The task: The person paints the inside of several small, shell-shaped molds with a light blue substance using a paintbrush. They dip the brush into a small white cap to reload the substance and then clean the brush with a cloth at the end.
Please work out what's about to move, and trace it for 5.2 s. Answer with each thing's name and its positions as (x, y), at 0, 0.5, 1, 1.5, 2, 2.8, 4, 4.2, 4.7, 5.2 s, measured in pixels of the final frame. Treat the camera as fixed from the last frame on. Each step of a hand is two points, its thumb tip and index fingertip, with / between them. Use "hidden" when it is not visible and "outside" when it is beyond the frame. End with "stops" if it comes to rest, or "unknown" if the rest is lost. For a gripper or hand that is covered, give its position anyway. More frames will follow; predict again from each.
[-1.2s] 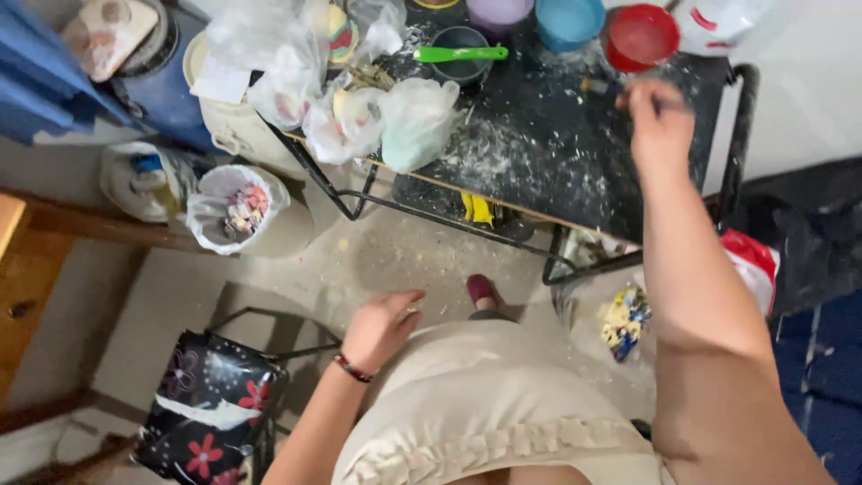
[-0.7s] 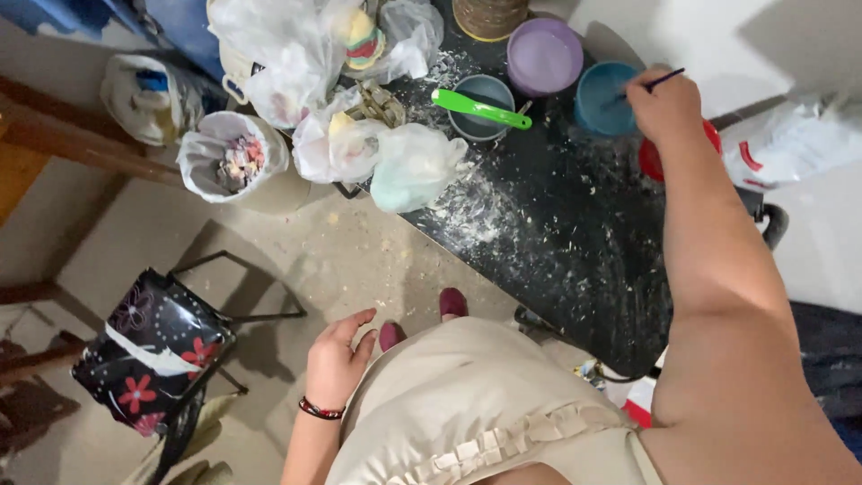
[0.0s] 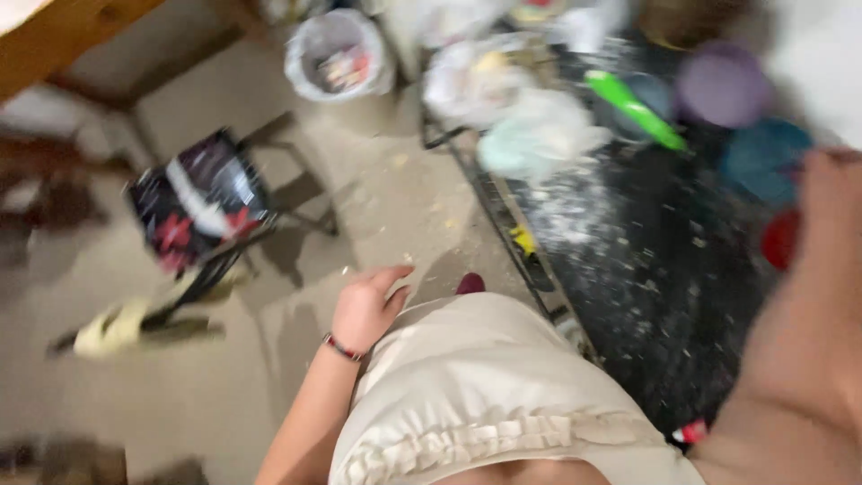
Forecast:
blue-handled paintbrush: (808, 164) (514, 209) (226, 252) (101, 304) (57, 347) (4, 320) (18, 352) (13, 316) (5, 244) outside
pale yellow cloth: (128, 327) (128, 327) (116, 340) (79, 372) (63, 388) outside (20, 399) outside (32, 393) hidden
left hand: (403, 291)/(409, 271) (304, 313)/(300, 295) (173, 333)/(155, 329) (136, 369)/(139, 371) (123, 363)/(113, 361) (71, 359)/(88, 368) (90, 356)/(91, 356) (64, 358)/(83, 369) (89, 388)/(80, 379) outside

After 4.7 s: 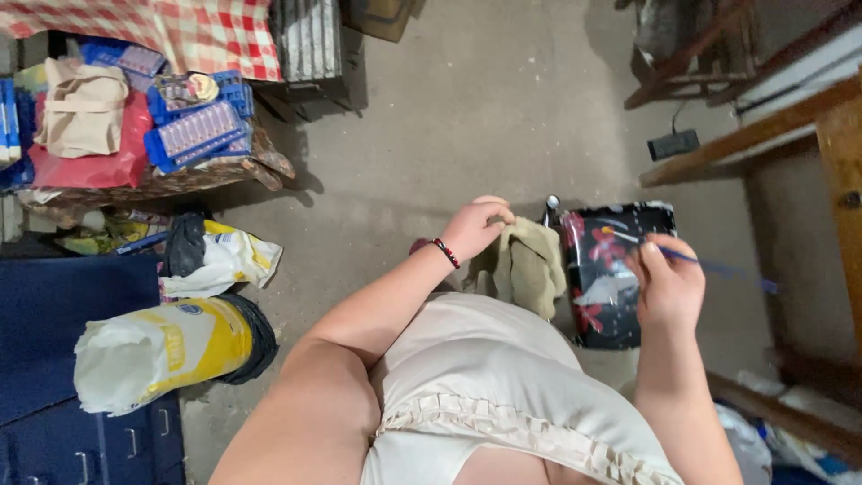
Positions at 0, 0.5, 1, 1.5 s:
blue-handled paintbrush: (687, 260) (562, 91) outside outside
left hand: (497, 226)/(510, 221) (375, 145)/(373, 147) (271, 156)/(269, 164) (275, 66)/(275, 74)
right hand: (648, 244)/(652, 239) (561, 104)/(559, 72) outside outside

